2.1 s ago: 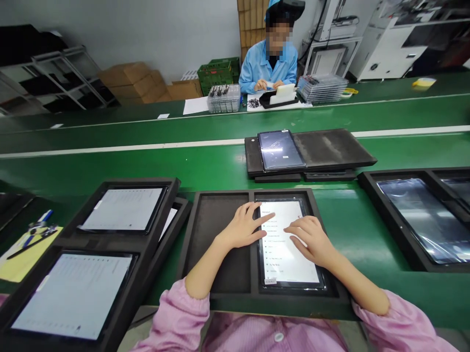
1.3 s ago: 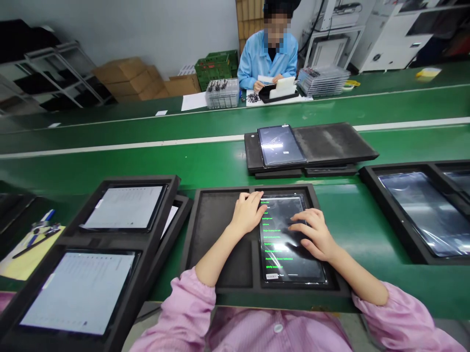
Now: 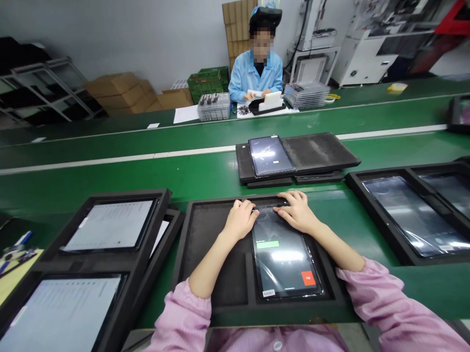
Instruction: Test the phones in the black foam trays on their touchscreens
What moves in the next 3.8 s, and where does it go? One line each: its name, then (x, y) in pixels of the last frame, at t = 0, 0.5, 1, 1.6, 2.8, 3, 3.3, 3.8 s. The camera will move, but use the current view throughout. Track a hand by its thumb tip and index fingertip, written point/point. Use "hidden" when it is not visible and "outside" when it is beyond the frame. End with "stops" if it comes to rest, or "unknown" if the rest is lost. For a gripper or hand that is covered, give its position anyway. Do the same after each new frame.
left hand: (257, 211)/(256, 209) (252, 209)/(255, 206) (255, 210)/(254, 205) (250, 203)/(252, 201) (259, 215)/(256, 205) (259, 217)/(255, 205) (260, 217)/(256, 205) (250, 217)/(258, 201)
right hand: (278, 211)/(274, 214) (282, 202)/(281, 210) (277, 198)/(283, 201) (269, 201)/(281, 200) (310, 233)/(298, 218) (311, 233)/(298, 218) (311, 234)/(297, 219) (309, 227)/(296, 220)

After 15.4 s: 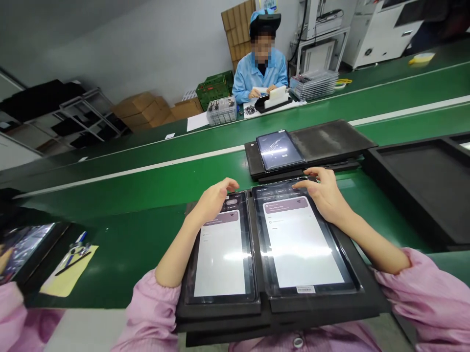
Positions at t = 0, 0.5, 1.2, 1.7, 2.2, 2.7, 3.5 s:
left hand: (223, 188)/(239, 192) (236, 187)/(239, 192) (234, 190)/(244, 187) (233, 199)/(231, 188) (205, 247)/(224, 228) (219, 274)/(228, 240) (199, 302)/(217, 241)
right hand: (311, 189)/(293, 187) (310, 174)/(303, 179) (300, 141)/(299, 166) (306, 191)/(290, 189) (307, 216)/(295, 200) (325, 235)/(305, 207) (327, 239)/(300, 229)

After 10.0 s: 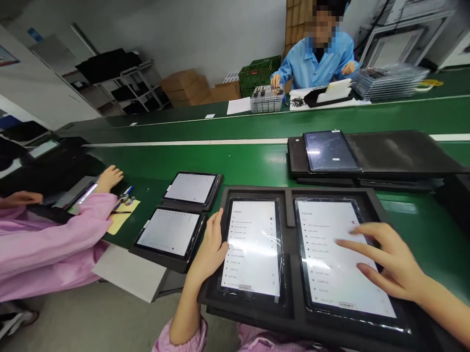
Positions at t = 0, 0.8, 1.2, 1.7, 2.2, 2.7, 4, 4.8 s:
left hand: (224, 240)/(222, 210) (227, 245)/(222, 212) (227, 237)/(224, 212) (229, 255)/(242, 237) (224, 258)/(241, 232) (278, 221)/(284, 194) (256, 198)/(260, 197) (269, 199)/(252, 194)
right hand: (357, 264)/(337, 245) (357, 272)/(327, 254) (389, 264)/(351, 257) (372, 260)/(341, 247) (338, 272)/(318, 248) (342, 197)/(327, 193) (343, 192)/(338, 202) (335, 203)/(353, 197)

